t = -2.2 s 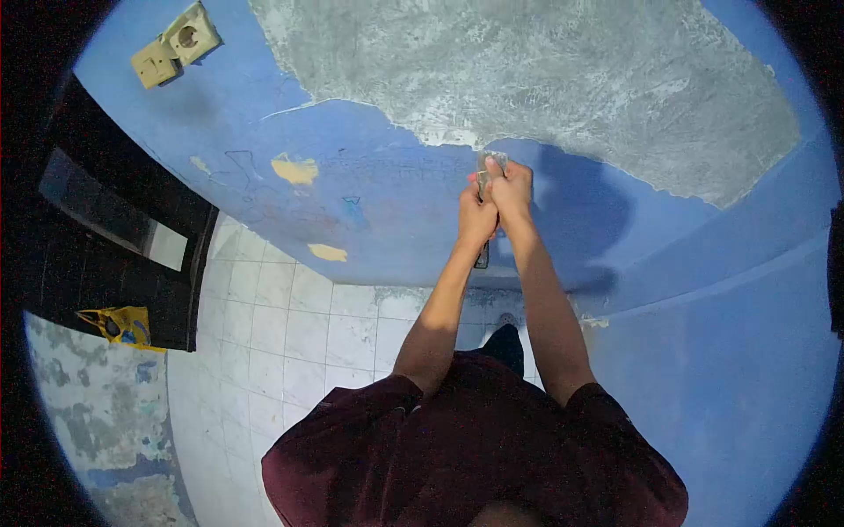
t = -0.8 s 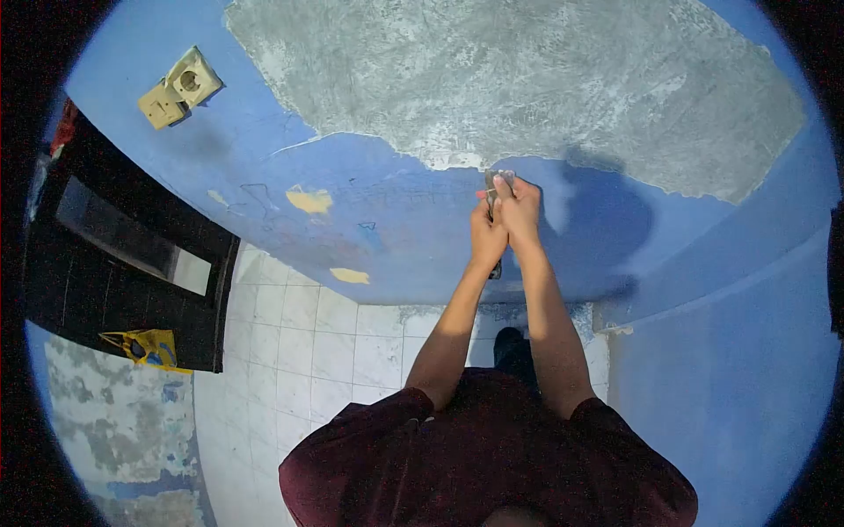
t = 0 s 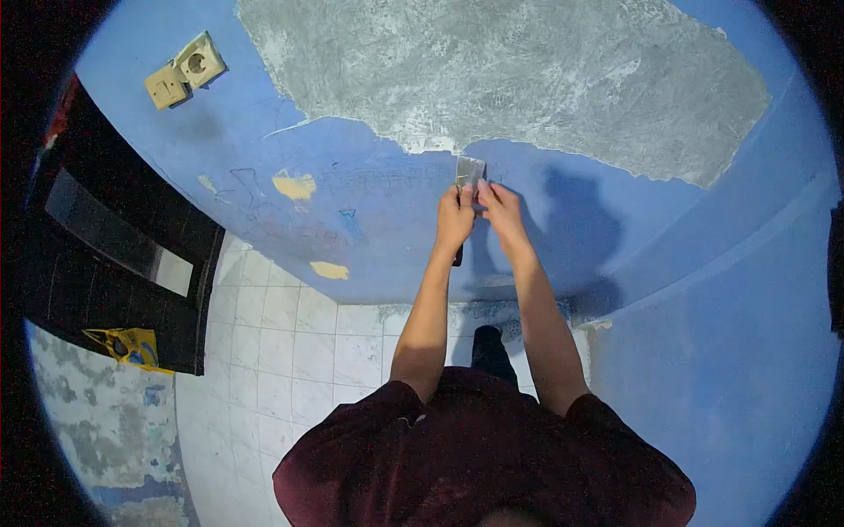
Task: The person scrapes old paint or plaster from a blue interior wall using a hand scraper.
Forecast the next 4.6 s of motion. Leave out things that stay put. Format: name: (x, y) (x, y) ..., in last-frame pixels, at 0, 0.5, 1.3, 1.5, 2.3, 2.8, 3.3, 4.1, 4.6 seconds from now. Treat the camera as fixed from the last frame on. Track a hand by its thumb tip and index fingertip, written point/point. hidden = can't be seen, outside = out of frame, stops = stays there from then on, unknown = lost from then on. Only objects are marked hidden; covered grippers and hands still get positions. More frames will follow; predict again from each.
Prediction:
metal scraper with black handle: (464, 211) (472, 218) (470, 226) (469, 226) (462, 209) (468, 199) (469, 245) (469, 227) (483, 233)
left hand: (468, 186)/(471, 200) (472, 199)/(480, 205) (471, 201)/(476, 210) (468, 201)/(475, 214) (465, 191)/(467, 195) (468, 179)/(472, 185) (470, 225)/(475, 234) (473, 201)/(475, 216) (488, 234)/(495, 244)
right hand: (483, 183)/(475, 193) (471, 177)/(458, 183) (470, 182)/(460, 189) (469, 183)/(459, 191) (466, 175)/(455, 181) (466, 157)/(454, 165) (471, 207)/(464, 214) (491, 292)/(490, 293) (480, 193)/(475, 202)

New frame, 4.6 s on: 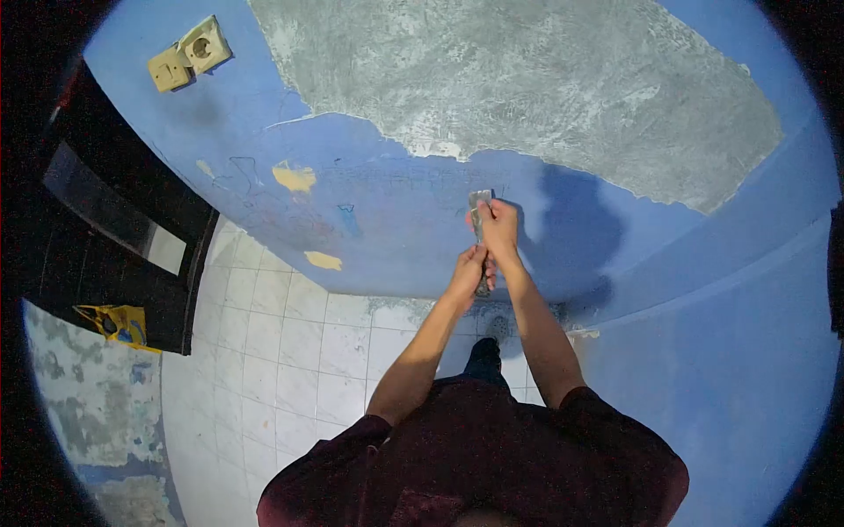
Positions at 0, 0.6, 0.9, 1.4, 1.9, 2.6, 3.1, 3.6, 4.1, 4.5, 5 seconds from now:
metal scraper with black handle: (481, 242) (510, 231) (525, 226) (524, 219) (527, 219) (497, 216) (525, 220) (535, 218) (540, 219) (508, 213) (532, 216)
left hand: (486, 244)/(493, 254) (506, 228)/(524, 249) (524, 224)/(544, 235) (527, 219)/(548, 227) (530, 217)/(548, 221) (506, 218)/(524, 219) (528, 222)/(546, 228) (541, 221)/(557, 229) (541, 222)/(560, 226) (509, 216)/(528, 217) (534, 214)/(552, 223)
right hand: (481, 201)/(476, 210) (490, 197)/(494, 200) (499, 192)/(506, 198) (497, 189)/(501, 193) (486, 183)/(495, 190) (465, 186)/(475, 192) (493, 186)/(501, 190) (503, 183)/(508, 188) (504, 181)/(512, 186) (472, 185)/(482, 189) (500, 179)/(509, 185)

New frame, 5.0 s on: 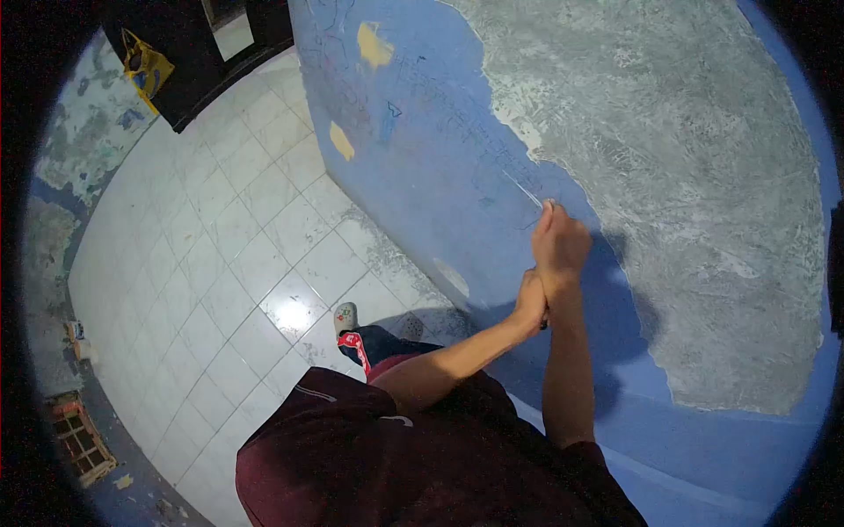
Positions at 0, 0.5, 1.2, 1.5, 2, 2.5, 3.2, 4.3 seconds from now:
metal scraper with black handle: (546, 265) (553, 275) (534, 258) (527, 252) (527, 249) (525, 242) (524, 248) (492, 255)
left hand: (549, 265)/(557, 288) (549, 272)/(566, 287) (529, 262)/(540, 283) (526, 257)/(533, 273) (519, 252)/(533, 260) (526, 255)/(539, 265) (524, 250)/(534, 270) (492, 257)/(498, 268)
right hand: (550, 207)/(553, 220) (554, 216)/(557, 229) (536, 200)/(535, 213) (532, 195)/(531, 211) (526, 182)/(525, 201) (526, 184)/(528, 203) (519, 186)/(521, 202) (496, 217)/(500, 220)

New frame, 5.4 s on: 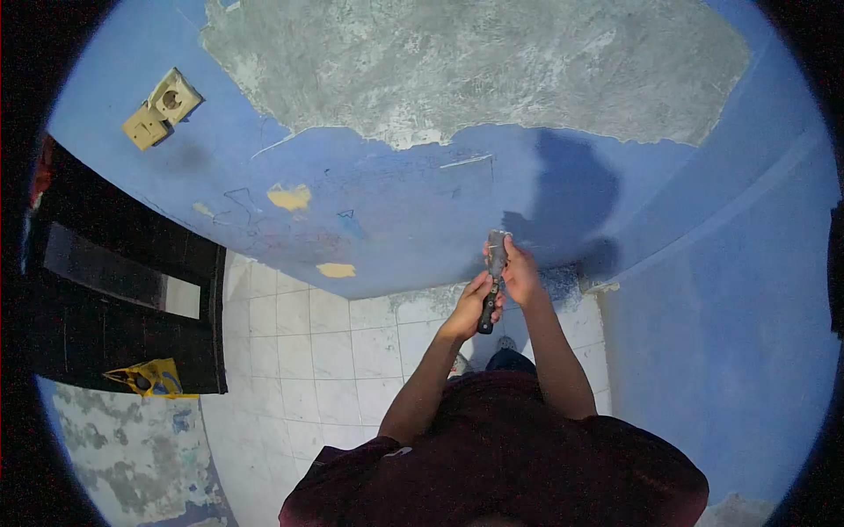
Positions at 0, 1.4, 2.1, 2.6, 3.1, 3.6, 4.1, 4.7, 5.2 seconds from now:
metal scraper with black handle: (493, 281) (489, 206) (486, 201) (484, 202) (487, 203) (483, 202) (513, 195) (505, 183) (475, 206)
left hand: (489, 278)/(498, 281) (480, 181)/(491, 192) (476, 182)/(488, 191) (474, 182)/(489, 190) (478, 181)/(493, 189) (476, 180)/(487, 187) (497, 180)/(511, 183) (481, 169)/(504, 178) (462, 183)/(478, 197)
right hand: (511, 236)/(494, 239) (475, 171)/(470, 182) (476, 166)/(466, 179) (475, 167)/(466, 178) (476, 167)/(469, 178) (471, 168)/(465, 177) (502, 176)/(509, 181) (537, 194)/(536, 201) (466, 171)/(463, 184)

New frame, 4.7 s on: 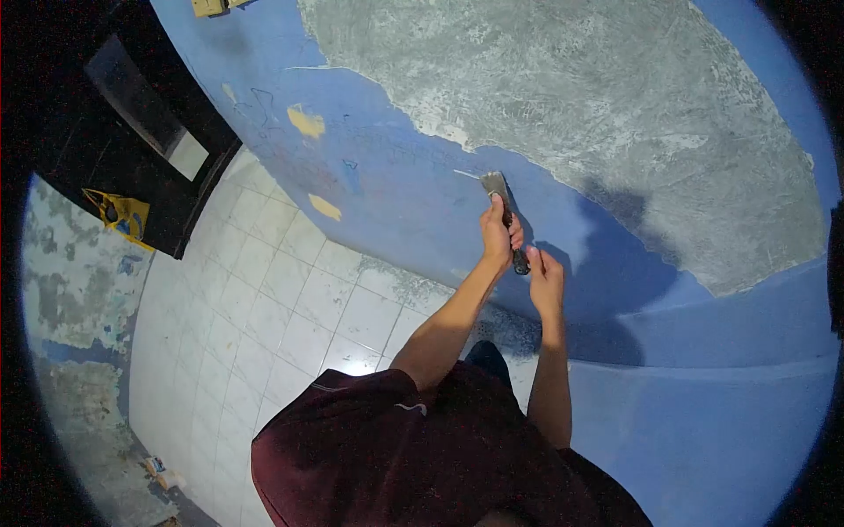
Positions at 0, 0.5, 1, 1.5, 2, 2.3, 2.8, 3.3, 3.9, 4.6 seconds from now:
metal scraper with black handle: (506, 221) (465, 226) (457, 222) (456, 221) (454, 223) (454, 223) (463, 223) (474, 224) (476, 220) (453, 223)
left hand: (491, 194)/(508, 216) (465, 198)/(472, 219) (461, 196)/(467, 217) (461, 196)/(465, 214) (461, 198)/(466, 218) (461, 194)/(465, 217) (466, 198)/(473, 217) (467, 194)/(485, 210) (464, 192)/(476, 221) (461, 196)/(465, 218)
right hand: (532, 250)/(529, 255) (475, 189)/(466, 198) (468, 183)/(458, 186) (469, 182)/(457, 186) (468, 181)/(457, 189) (467, 183)/(459, 190) (471, 181)/(461, 188) (471, 182)/(468, 191) (508, 223)/(509, 222) (469, 185)/(455, 188)

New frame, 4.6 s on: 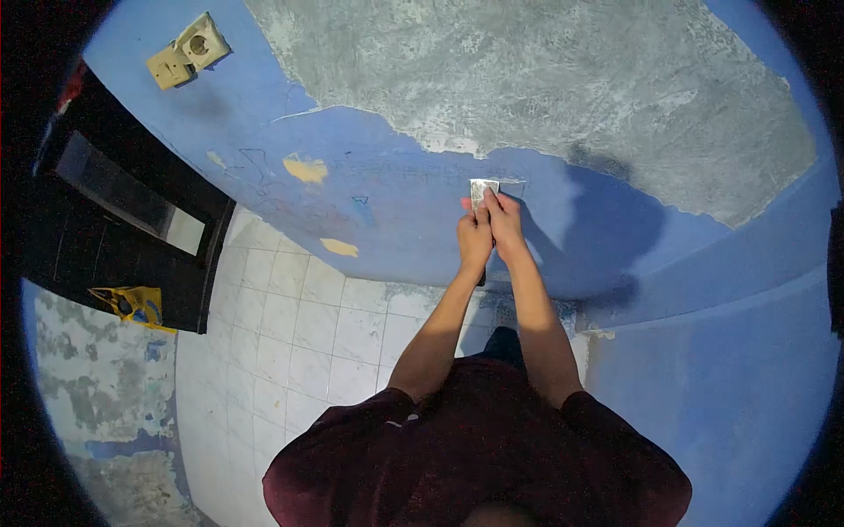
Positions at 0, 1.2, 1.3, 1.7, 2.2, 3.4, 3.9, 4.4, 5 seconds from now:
metal scraper with black handle: (481, 231) (485, 228) (476, 230) (497, 227) (510, 219) (489, 229) (493, 229) (489, 229) (523, 223)
left hand: (482, 203)/(490, 223) (483, 202)/(495, 219) (477, 200)/(486, 218) (486, 202)/(503, 217) (491, 194)/(512, 216) (490, 200)/(498, 219) (493, 198)/(498, 219) (495, 199)/(499, 215) (509, 195)/(524, 220)
right hand: (487, 191)/(474, 197) (486, 186)/(475, 196) (481, 190)/(472, 197) (488, 194)/(485, 201) (544, 220)/(538, 229) (497, 186)/(484, 197) (496, 187)/(486, 194) (495, 184)/(481, 196) (577, 232)/(572, 237)

